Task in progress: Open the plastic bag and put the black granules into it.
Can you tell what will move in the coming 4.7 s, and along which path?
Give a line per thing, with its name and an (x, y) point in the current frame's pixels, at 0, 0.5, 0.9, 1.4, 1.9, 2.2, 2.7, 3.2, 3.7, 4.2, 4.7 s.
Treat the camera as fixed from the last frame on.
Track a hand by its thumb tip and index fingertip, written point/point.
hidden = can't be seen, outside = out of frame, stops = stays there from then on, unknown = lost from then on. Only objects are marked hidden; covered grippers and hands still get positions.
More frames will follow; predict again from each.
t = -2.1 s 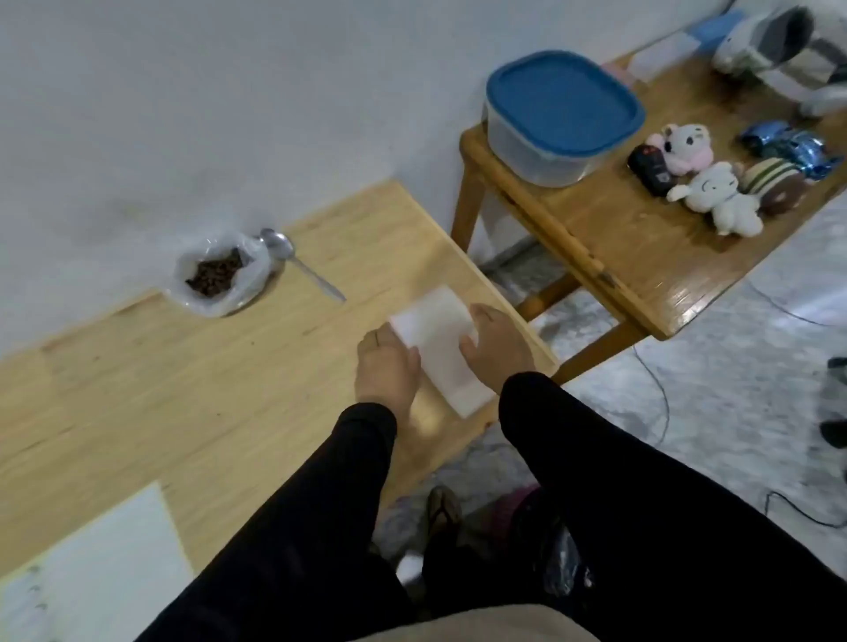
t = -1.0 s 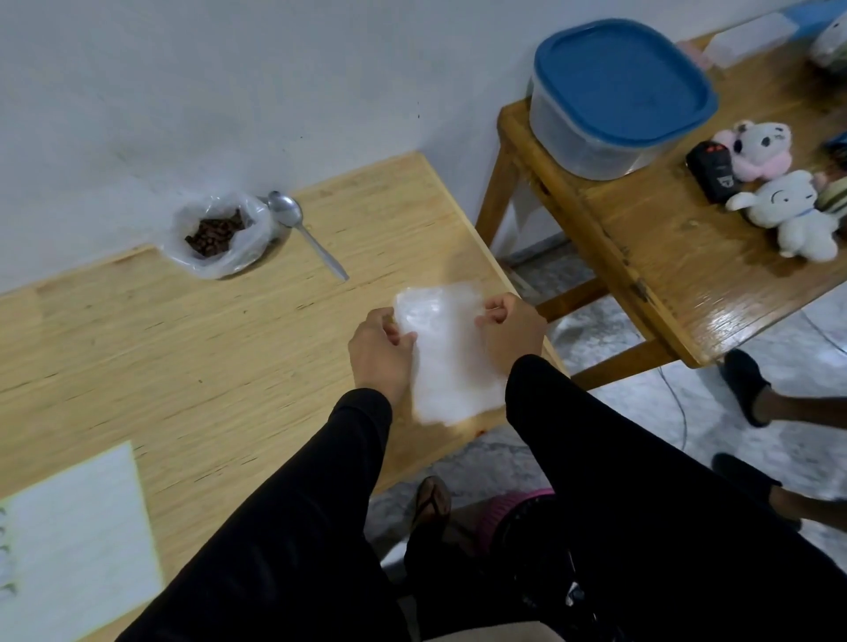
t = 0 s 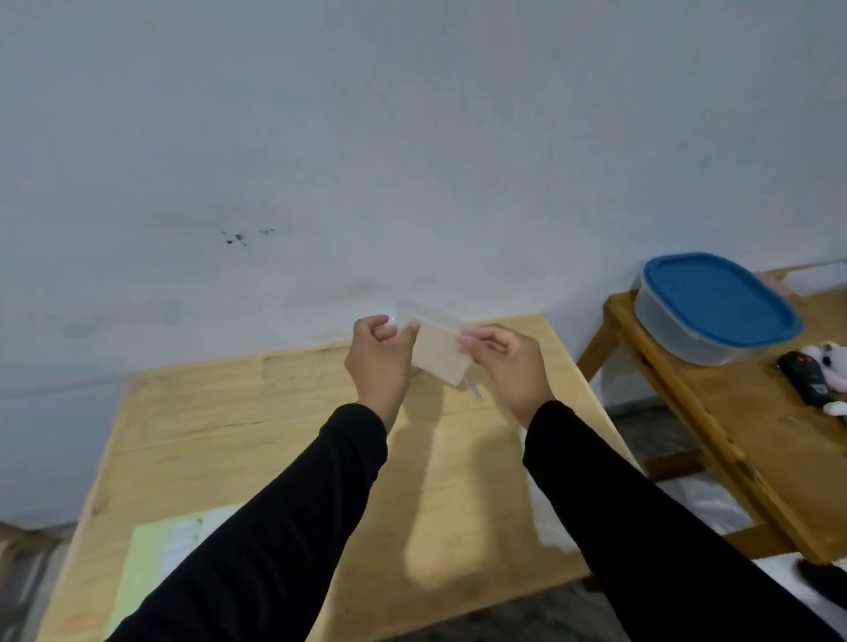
translucent zip plastic bag: (435, 344) (377, 340) (391, 317) (403, 323) (400, 327) (400, 325) (386, 337) (368, 343) (334, 327) (370, 359) (374, 361)
metal spoon: (474, 389) (474, 389) (474, 389) (474, 389) (474, 389) (474, 389) (474, 389) (474, 389) (450, 347) (459, 319) (428, 321)
left hand: (412, 319)/(389, 315) (376, 339)/(374, 326) (386, 312)/(385, 308) (398, 309)/(400, 313) (392, 315)/(391, 309) (377, 325)/(384, 324) (407, 379)/(374, 293) (391, 363)/(361, 310) (367, 338)/(314, 299) (395, 371)/(351, 329) (405, 370)/(352, 333)
right hand: (461, 339)/(459, 338) (375, 331)/(374, 324) (395, 326)/(390, 310) (417, 321)/(405, 323) (404, 324)/(399, 322) (424, 322)/(408, 319) (397, 333)/(379, 323) (428, 337)/(421, 331) (467, 377)/(467, 369) (474, 335)/(471, 332) (444, 322)/(436, 330)

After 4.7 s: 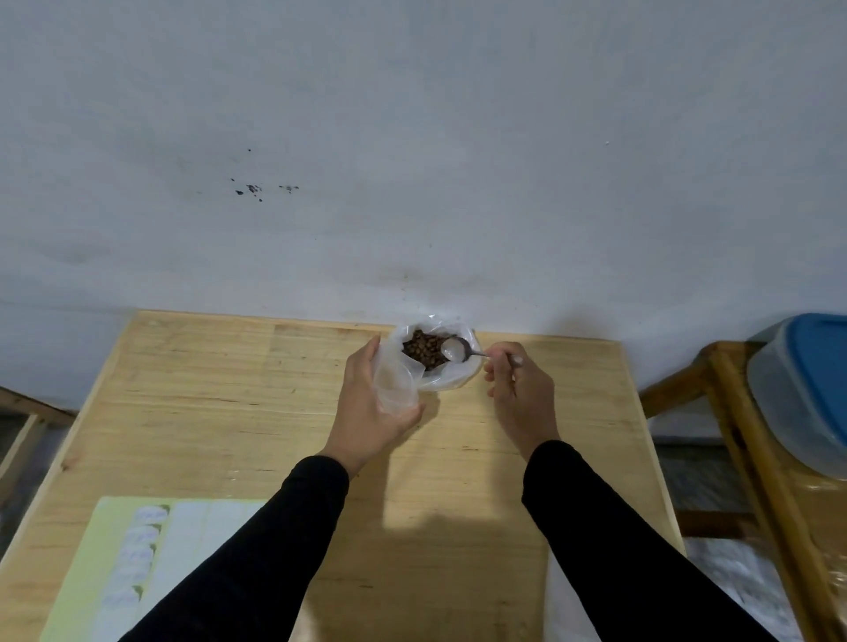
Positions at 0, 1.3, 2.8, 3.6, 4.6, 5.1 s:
metal spoon: (478, 353) (471, 336) (451, 358) (454, 368) (463, 356) (505, 373)
right hand: (497, 350)/(484, 356) (511, 332)/(489, 332) (497, 354)/(476, 354) (480, 363)/(464, 363) (503, 358)/(482, 351) (515, 403)/(519, 390)

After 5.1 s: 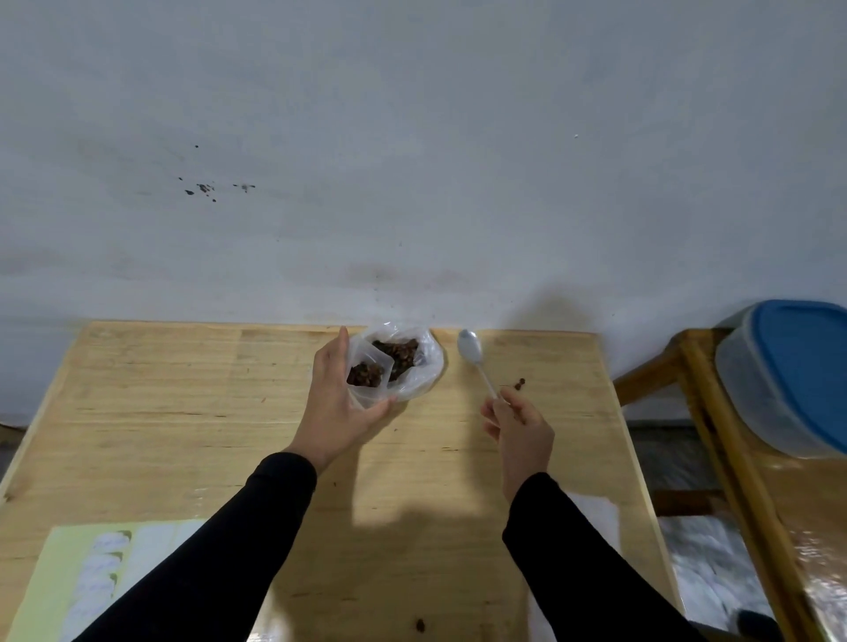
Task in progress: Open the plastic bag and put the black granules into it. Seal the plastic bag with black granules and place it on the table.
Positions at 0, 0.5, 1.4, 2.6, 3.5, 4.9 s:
translucent zip plastic bag: (367, 375) (369, 374) (344, 382) (261, 502) (292, 513) (326, 609)
metal spoon: (483, 372) (462, 366) hidden hidden (459, 356) (459, 356)
left hand: (395, 399)/(342, 323) (402, 399)/(345, 322) (391, 419)/(310, 315) (244, 413)/(242, 418) (290, 435)/(278, 447) (505, 530)/(506, 487)
right hand: (494, 402)/(498, 389) (476, 396)/(476, 403) (370, 362)/(367, 366) (321, 420)/(302, 415) (305, 443)/(302, 440) (557, 567)/(587, 526)

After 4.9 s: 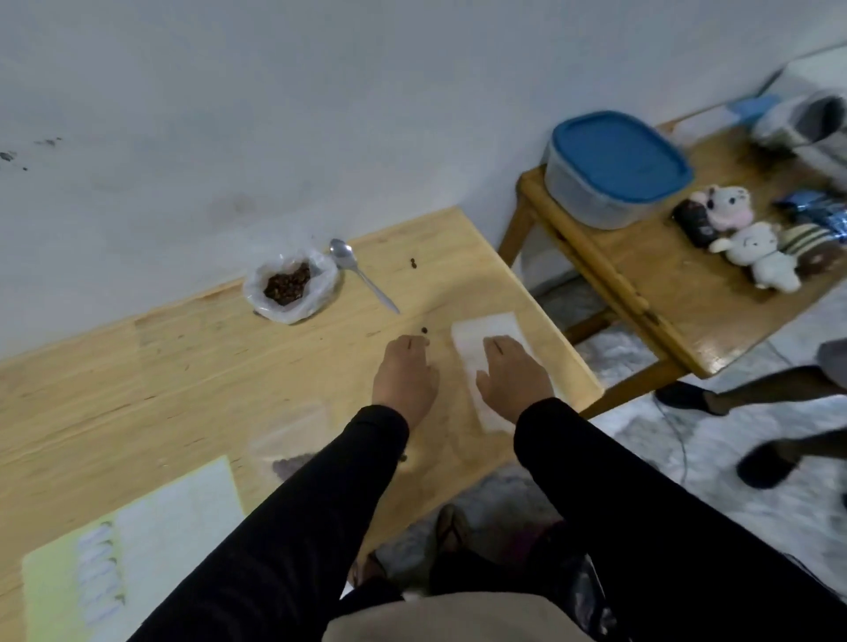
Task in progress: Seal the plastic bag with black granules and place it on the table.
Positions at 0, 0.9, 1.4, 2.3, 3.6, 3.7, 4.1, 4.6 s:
translucent zip plastic bag: (492, 360) (500, 358) (435, 323) (231, 303) (273, 268) (275, 266) (259, 276) (250, 291)
left hand: (432, 357)/(422, 331) (466, 345)/(451, 324) (385, 287)/(379, 280) (241, 296)/(225, 275) (259, 253)/(259, 244) (252, 259)/(257, 252) (271, 271)/(228, 231) (290, 311)/(236, 251)
right hand: (478, 362)/(490, 328) (510, 324)/(517, 325) (450, 302)/(453, 299) (231, 298)/(226, 281) (283, 260)/(277, 258) (293, 256)/(283, 255) (276, 263)/(254, 260) (272, 276)/(242, 276)

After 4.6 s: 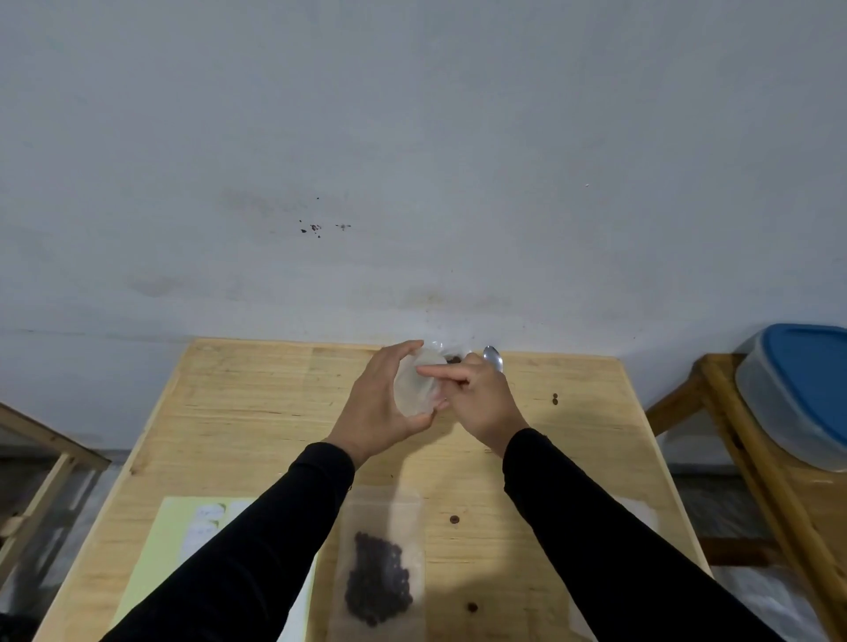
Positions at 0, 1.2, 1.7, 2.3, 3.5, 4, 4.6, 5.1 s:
translucent zip plastic bag: (420, 384) (388, 402) (377, 404) (398, 391) (417, 388) (422, 394) (418, 391) (419, 388)
metal spoon: (494, 360) (497, 386) (501, 390) (502, 364) (491, 368) (474, 380) (475, 374) (480, 386)
left hand: (439, 411)/(421, 343) (417, 412)/(375, 356) (407, 416)/(373, 356) (424, 403)/(387, 351) (438, 405)/(409, 351) stops
right hand: (441, 377)/(418, 367) (515, 426)/(510, 414) (518, 421)/(516, 418) (528, 350)/(522, 351) (528, 361)/(517, 359) (512, 376)/(501, 372) (504, 374)/(495, 368) (510, 380)/(501, 376)

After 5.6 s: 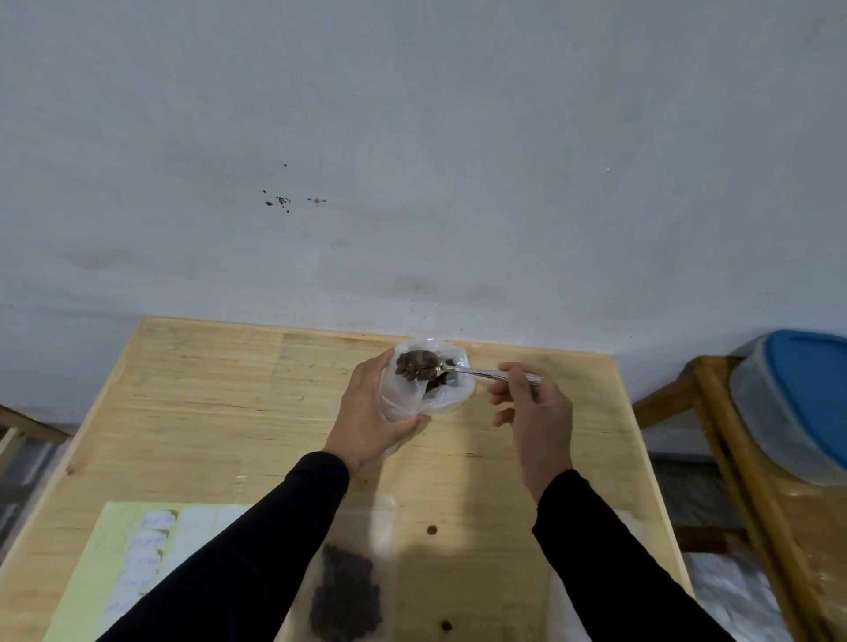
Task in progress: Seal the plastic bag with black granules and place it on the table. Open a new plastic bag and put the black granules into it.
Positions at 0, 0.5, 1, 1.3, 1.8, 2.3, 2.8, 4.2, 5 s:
translucent zip plastic bag: (404, 388) (404, 393) (405, 386) (404, 386) (411, 388) (411, 386) (414, 385) (373, 446) (380, 461)
metal spoon: (470, 371) (464, 380) (465, 388) (480, 372) (460, 385) (504, 381) (505, 379) hidden hidden
left hand: (426, 417)/(393, 349) (426, 418)/(394, 353) (428, 413)/(395, 348) (426, 414)/(394, 348) (430, 412)/(400, 343) (435, 412)/(400, 343) (442, 412)/(403, 344) (365, 376)/(355, 331) (364, 388)/(373, 392)
right hand: (513, 371)/(500, 368) (495, 389)/(485, 380) (494, 388)/(484, 385) (520, 376)/(509, 372) (495, 396)/(489, 388) (524, 427)/(524, 413) (519, 418)/(517, 423) (420, 371)/(424, 370) (425, 402)/(421, 398)

